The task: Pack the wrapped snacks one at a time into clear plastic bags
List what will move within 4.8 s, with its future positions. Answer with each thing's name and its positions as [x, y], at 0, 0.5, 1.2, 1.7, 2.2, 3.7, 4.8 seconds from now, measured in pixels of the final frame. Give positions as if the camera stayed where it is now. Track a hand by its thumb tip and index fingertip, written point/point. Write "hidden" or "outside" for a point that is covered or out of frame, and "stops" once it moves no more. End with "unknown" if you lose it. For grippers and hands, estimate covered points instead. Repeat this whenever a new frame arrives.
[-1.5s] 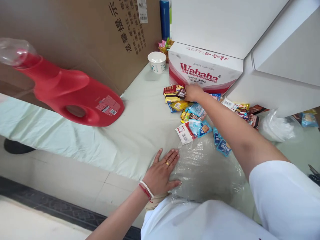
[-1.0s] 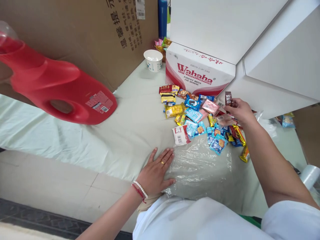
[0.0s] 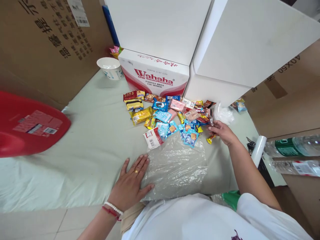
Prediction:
clear plastic sheet: [176, 167] [176, 167] [176, 169] [174, 169] [175, 170] [176, 176] [171, 177]
brown cocoa snack packet: [210, 121] [202, 109] [208, 115] [164, 113] [193, 109] [190, 114] [190, 114]
pink snack packet: [172, 114] [172, 114] [172, 114] hidden hidden hidden [187, 154]
left hand: [152, 183]/[151, 160] [152, 182]/[151, 159] [151, 183]/[151, 160] [151, 189]/[148, 165] [149, 188]/[148, 165] [146, 199]/[153, 179] [144, 205]/[154, 191]
right hand: [208, 128]/[210, 124] [200, 115]/[202, 110] [206, 123]/[206, 120] [166, 119]/[166, 110] [190, 115]/[192, 110] [172, 123]/[164, 119] [192, 159]/[185, 154]

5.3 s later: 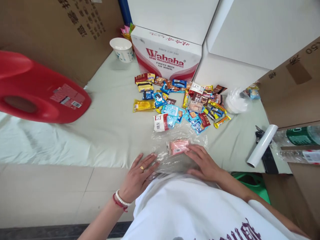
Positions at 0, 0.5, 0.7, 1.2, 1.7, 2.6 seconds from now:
clear plastic sheet: [179, 152] [181, 145] [178, 142] [180, 143] [183, 142] [177, 144]
left hand: [151, 172]/[161, 162] [154, 147]/[154, 150] [151, 143]/[151, 142] [164, 141]/[157, 127] [161, 137]/[162, 139] [157, 139]/[158, 140]
right hand: [188, 171]/[184, 153] [207, 144]/[205, 145] [204, 138]/[204, 140] [176, 128]/[173, 127] [183, 131]/[175, 128] [178, 152]/[171, 152]

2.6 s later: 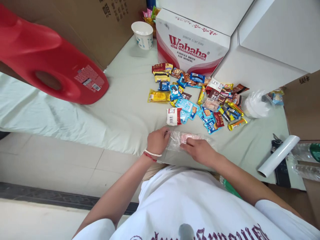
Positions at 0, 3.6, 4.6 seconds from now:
clear plastic sheet: [187, 141] hidden [280, 99]
clear plastic sheet: hidden [256, 99] [195, 139]
pink snack packet: [190, 139] hidden [282, 102]
left hand: [169, 132]/[169, 133] [164, 143]/[166, 143] [186, 138]/[182, 140]
right hand: [189, 148]/[181, 147] [262, 94]/[263, 95] [206, 136]/[205, 138]

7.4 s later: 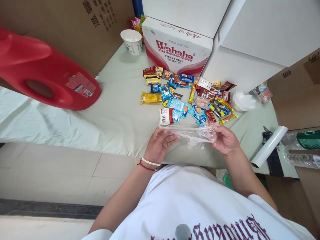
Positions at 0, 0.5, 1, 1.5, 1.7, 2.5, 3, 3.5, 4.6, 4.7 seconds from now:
clear plastic sheet: [190, 135] [190, 129] [189, 130] [184, 127] [178, 134] [183, 139] [176, 140] [184, 137] [184, 139] [183, 141]
right hand: [212, 127]/[211, 130] [213, 118]/[212, 123] [213, 117]/[213, 123] [194, 132]/[185, 126] [192, 132]/[192, 132] [205, 133]/[207, 133] [201, 138]/[196, 128] [199, 126]/[203, 117] [218, 147]/[218, 138] [217, 143]/[217, 139]

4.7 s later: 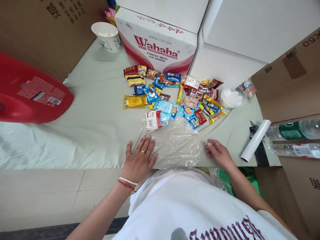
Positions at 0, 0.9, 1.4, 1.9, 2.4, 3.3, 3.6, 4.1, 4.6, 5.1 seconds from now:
clear plastic sheet: [174, 145] [172, 145] [170, 146] [170, 147] [170, 148] [168, 146] [168, 146] [164, 149] [165, 140] [164, 141]
brown cocoa snack packet: [194, 93] [197, 93] [165, 144] [164, 145] [164, 145] [164, 145] [164, 145] hidden hidden hidden
brown cocoa snack packet: [165, 97] [165, 97] [165, 97] [174, 97] [187, 97] [162, 145] [162, 145] [165, 144] stops
left hand: [155, 154]/[157, 140] [150, 152]/[152, 139] [147, 152]/[149, 138] [145, 150]/[147, 137] [145, 150]/[146, 138] [132, 174]/[144, 166] [131, 174]/[142, 169] [133, 166]/[137, 167] [133, 134]/[131, 130] [161, 146]/[166, 142]
right hand: [208, 143]/[209, 138] [201, 100]/[202, 92] [170, 138]/[168, 129] unknown

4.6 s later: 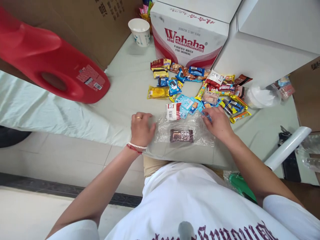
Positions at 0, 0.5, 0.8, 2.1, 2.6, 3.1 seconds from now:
clear plastic sheet: [182, 132] [181, 133] [185, 135] [184, 134] [189, 135] [187, 134]
left hand: [154, 122]/[153, 118] [177, 138]/[182, 135] [171, 139]/[176, 138] [165, 132]/[164, 130] [170, 132]/[170, 134] [181, 141]/[185, 135]
right hand: [202, 118]/[200, 113] [185, 126]/[183, 128] [187, 148]/[180, 148] [186, 142]/[176, 136] [184, 143]/[173, 138] [203, 134]/[203, 132]

